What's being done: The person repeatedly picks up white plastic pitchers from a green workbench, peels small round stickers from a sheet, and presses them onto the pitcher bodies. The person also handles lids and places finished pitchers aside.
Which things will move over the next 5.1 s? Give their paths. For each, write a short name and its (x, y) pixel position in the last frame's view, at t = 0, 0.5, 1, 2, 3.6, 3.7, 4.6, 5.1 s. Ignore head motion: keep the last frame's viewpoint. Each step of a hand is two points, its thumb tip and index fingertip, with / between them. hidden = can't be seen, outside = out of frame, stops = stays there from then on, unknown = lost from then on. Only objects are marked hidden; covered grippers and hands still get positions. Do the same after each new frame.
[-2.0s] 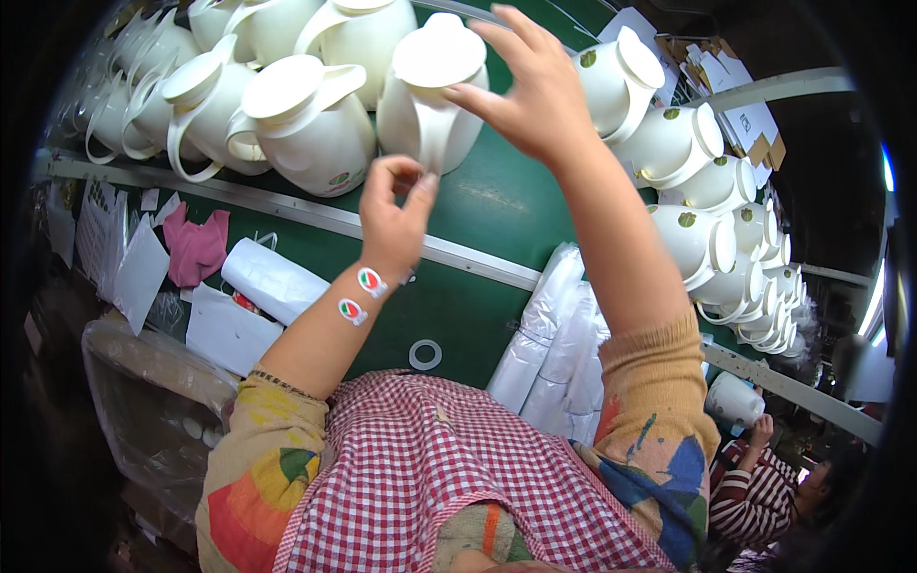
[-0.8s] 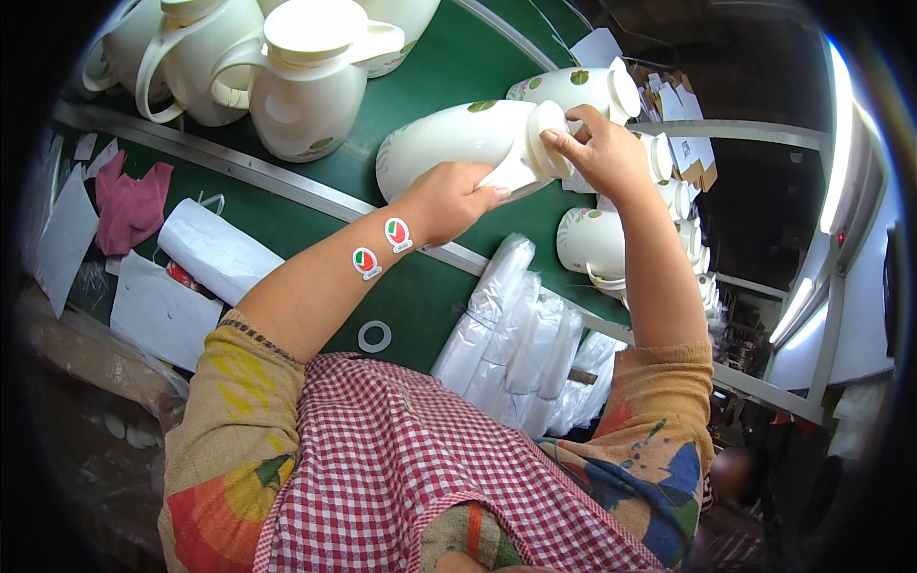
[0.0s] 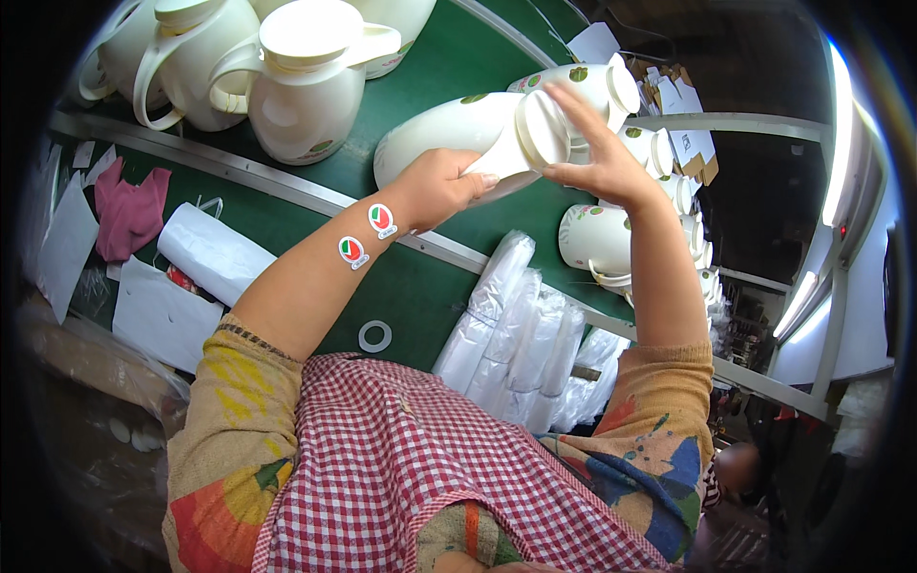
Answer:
white plastic pitcher: (461, 143) (466, 142) (482, 147) (496, 127) (487, 171) (488, 170) (546, 45) (531, 58)
white plastic pitcher: (305, 90) (305, 90) (305, 90) (305, 90) (305, 90) (305, 90) (305, 90) (335, 109)
round red and green sticker: (381, 219) (381, 219) (381, 219) (553, 198) (491, 203) (492, 202) hidden hidden
left hand: (489, 183)/(487, 190) (486, 184)/(472, 200) (535, 188)/(524, 183) (549, 153)/(548, 147) (527, 96)/(528, 102) (528, 96)/(529, 102) (526, 106)/(523, 88) (279, 101)/(273, 68)
right hand: (548, 146)/(558, 97) (511, 157)/(528, 95) (539, 113)/(550, 89) (543, 192)/(547, 186) (485, 201)/(507, 184) (488, 200)/(516, 177) (510, 104)/(527, 66) (348, 98)/(342, 25)

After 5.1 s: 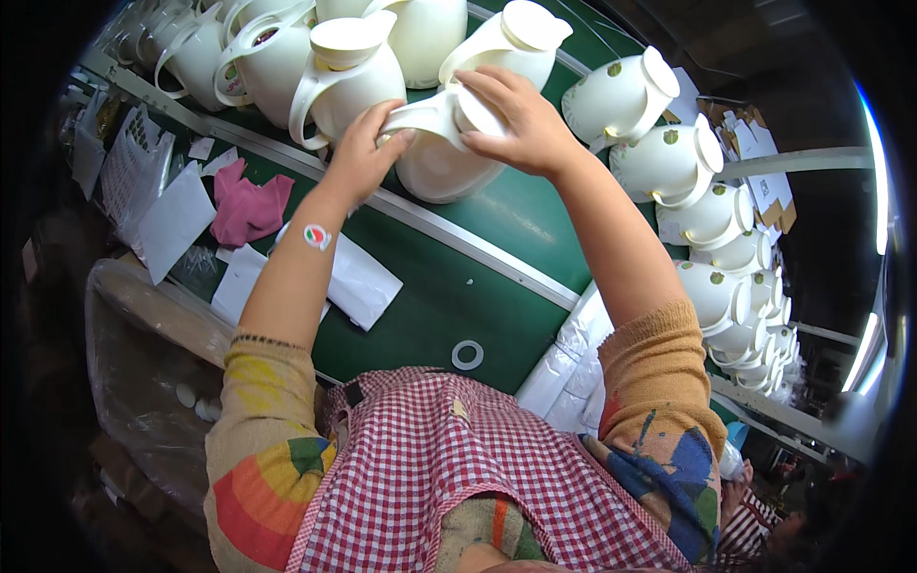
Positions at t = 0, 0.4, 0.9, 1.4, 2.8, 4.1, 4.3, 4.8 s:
white plastic pitcher: (451, 148) (537, 204) (580, 221) (586, 220) (583, 202) (585, 215) (580, 216) (594, 222)
round red and green sticker: (317, 236) (317, 236) (317, 236) (317, 236) (317, 236) (553, 256) (554, 251) (549, 250)
left hand: (408, 134)/(401, 105) (551, 237)/(536, 224) (601, 250)/(580, 242) (593, 245)/(576, 238) (622, 237)/(612, 230) (605, 154)/(606, 158) (601, 159)/(603, 159) (616, 174)/(612, 177)
right hand: (468, 139)/(461, 77) (590, 223)/(603, 169) (628, 241)/(642, 197) (642, 260)/(668, 199) (568, 270)/(566, 250) (573, 250)/(570, 248) (576, 244)/(573, 241) (558, 269)/(609, 227)

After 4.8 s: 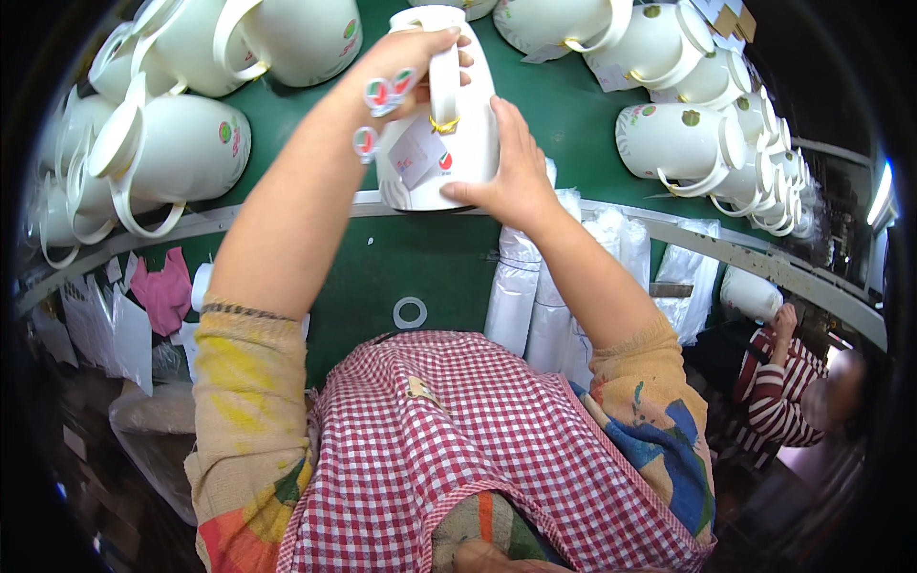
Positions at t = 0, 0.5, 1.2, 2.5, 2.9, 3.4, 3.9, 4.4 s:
white plastic pitcher: (441, 122) (642, 99) (608, 109) stops
white plastic pitcher: (298, 36) (298, 36) (307, 19) (423, 100) (424, 106) (420, 110) (416, 106) (424, 85)
left hand: (461, 37)/(465, 43) (629, 182)/(628, 161) (243, 38)/(231, 37) (406, 136)/(404, 122) (393, 143)/(396, 126) (416, 149)/(411, 135) (424, 114)/(419, 115) (408, 92)/(409, 91)
right hand: (452, 188)/(496, 104) (569, 248)/(570, 223) (254, 3)/outside (501, 19)/outside (461, 91)/(439, 9) (436, 82)/(410, 23) (432, 72)/(405, 19) (409, 162)/(380, 133)

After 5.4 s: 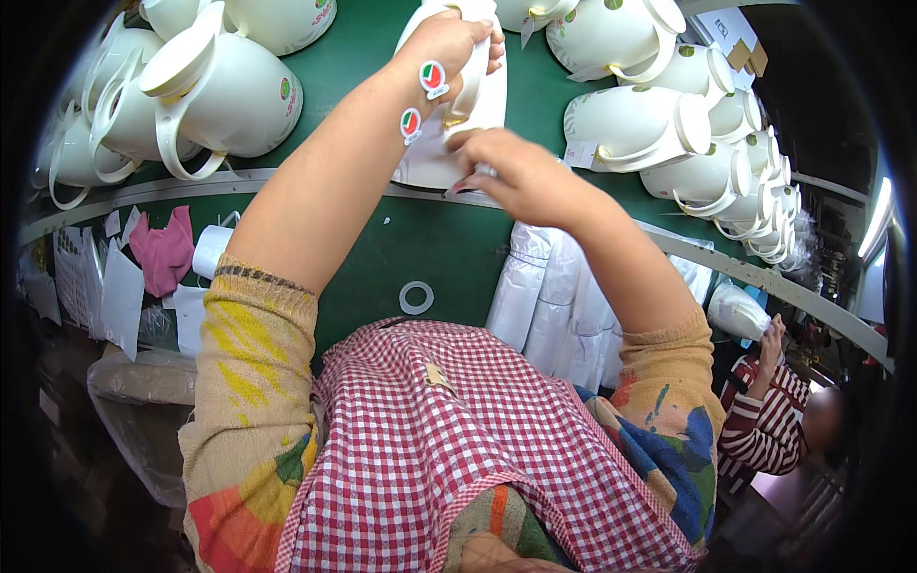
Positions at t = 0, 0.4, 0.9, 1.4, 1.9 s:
white plastic pitcher: (461, 103) (458, 97) (458, 102) (460, 103) (543, 48)
round red and green sticker: (456, 188) (467, 162) (466, 141) hidden hidden
left hand: (486, 26)/(489, 24) (496, 16)/(500, 25) (503, 20)/(505, 29) (497, 24)/(499, 28) (585, 111)/(587, 104)
right hand: (474, 181)/(476, 172) (481, 152)/(482, 147) (481, 127)/(473, 125) (459, 132)/(521, 65) (533, 216)/(535, 187)

